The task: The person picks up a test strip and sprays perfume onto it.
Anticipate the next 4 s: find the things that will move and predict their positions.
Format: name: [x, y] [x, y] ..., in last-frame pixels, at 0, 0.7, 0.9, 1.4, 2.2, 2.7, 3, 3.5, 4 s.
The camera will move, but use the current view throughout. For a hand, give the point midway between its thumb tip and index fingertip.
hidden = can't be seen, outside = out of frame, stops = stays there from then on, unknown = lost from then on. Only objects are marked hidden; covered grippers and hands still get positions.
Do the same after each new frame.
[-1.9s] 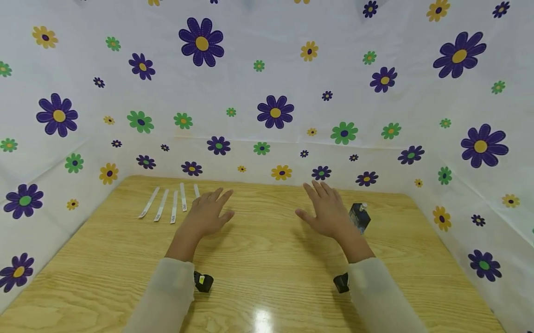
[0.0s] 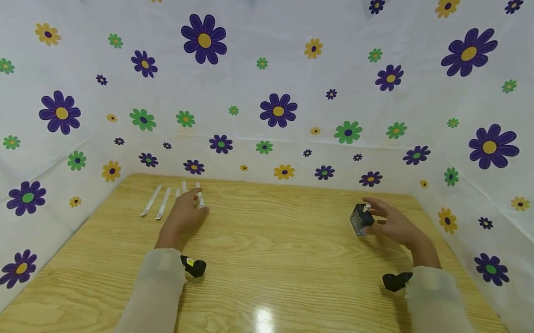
dark perfume bottle: [361, 219] [361, 219] [360, 218] [357, 215] [366, 188] [354, 189] [343, 190] [333, 193] [330, 195]
white paper test strip: [200, 196] [200, 196] [200, 196] [200, 196] [200, 194] [201, 194] [203, 191] [215, 187] [234, 190]
left hand: [209, 197] [207, 197] [206, 197] [205, 197] [206, 198] [205, 197] [202, 196] [214, 195] [232, 196]
right hand: [361, 212] [358, 212] [358, 211] [356, 207] [361, 181] [350, 183] [339, 183] [328, 185] [325, 187]

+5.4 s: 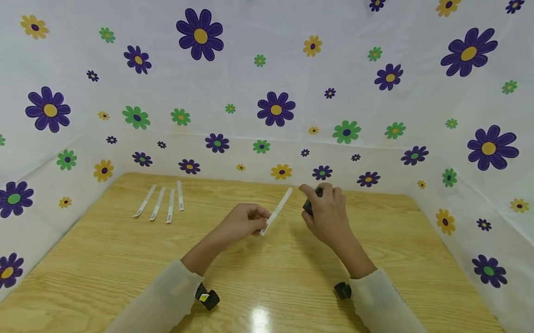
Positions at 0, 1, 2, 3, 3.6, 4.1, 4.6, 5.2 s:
dark perfume bottle: [311, 203] [309, 205] [308, 206] [313, 202] [317, 199] [322, 197] [329, 194] [333, 193]
white paper test strip: [278, 210] [283, 218] [283, 218] [284, 215] [284, 204] [291, 203] [313, 204] [307, 207]
left hand: [270, 219] [276, 226] [276, 226] [277, 222] [279, 210] [288, 208] [309, 213] [304, 213]
right hand: [303, 197] [304, 200] [301, 201] [307, 197] [312, 193] [317, 190] [323, 187] [328, 185]

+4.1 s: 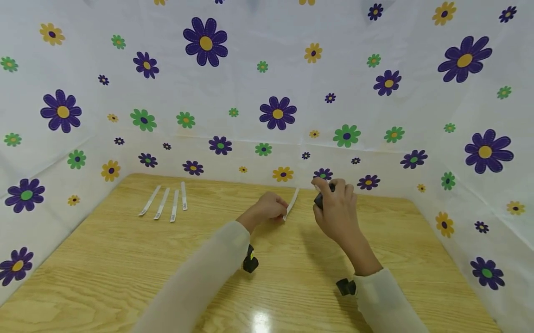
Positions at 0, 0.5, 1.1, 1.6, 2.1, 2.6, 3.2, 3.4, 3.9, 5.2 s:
dark perfume bottle: [321, 198] [328, 195] stops
white paper test strip: [291, 203] [313, 204] [307, 208] stops
left hand: [289, 209] [309, 214] [304, 215] [284, 203] [242, 197] [203, 197] [188, 199] stops
right hand: [316, 191] [323, 188] [327, 186] stops

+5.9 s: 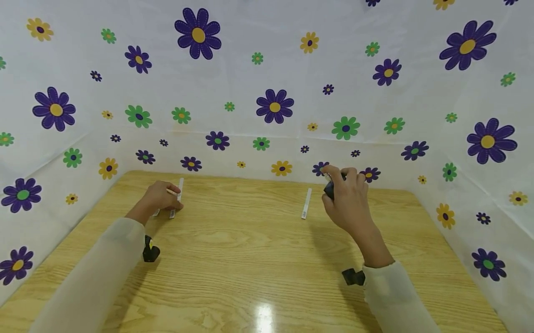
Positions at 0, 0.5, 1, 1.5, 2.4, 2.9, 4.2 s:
dark perfume bottle: [330, 189] [329, 189] [330, 189] [328, 190] [327, 190] [326, 191] [314, 197]
white paper test strip: [180, 191] [181, 189] [182, 188] [194, 187] [232, 191] [251, 199] [280, 208]
left hand: [187, 198] [183, 197] [183, 196] [194, 192] [228, 200] [246, 206] [273, 217]
right hand: [325, 181] [325, 181] [325, 181] [324, 182] [323, 183] [322, 183] [308, 192]

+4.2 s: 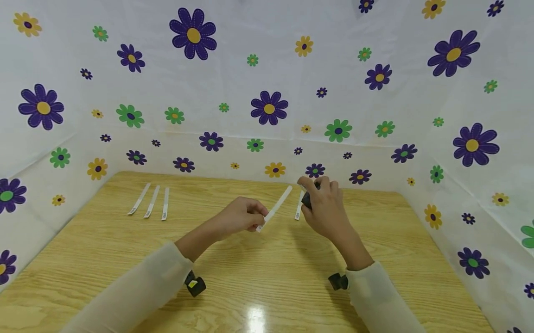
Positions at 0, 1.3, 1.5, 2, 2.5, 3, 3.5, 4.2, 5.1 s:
white paper test strip: [275, 209] [280, 213] [280, 214] [280, 214] [279, 214] [277, 212] [277, 204] [288, 201] [286, 202]
left hand: [268, 218] [273, 220] [273, 221] [273, 221] [273, 221] [271, 219] [274, 211] [285, 205] [283, 208]

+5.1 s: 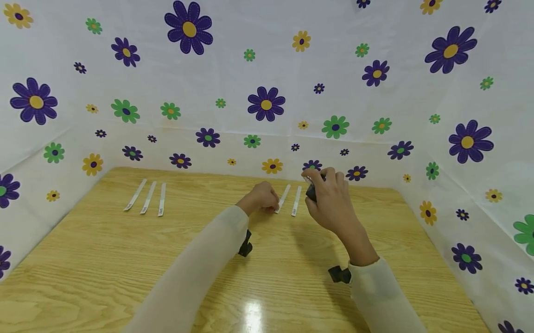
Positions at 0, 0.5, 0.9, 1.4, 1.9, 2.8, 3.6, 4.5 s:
white paper test strip: [162, 199] [162, 199] [162, 199] [162, 199] [162, 199] [162, 199] [163, 196] [179, 191]
left hand: [280, 204] [254, 194] [223, 193] [199, 195] [179, 200] [167, 206] [171, 206] [177, 205]

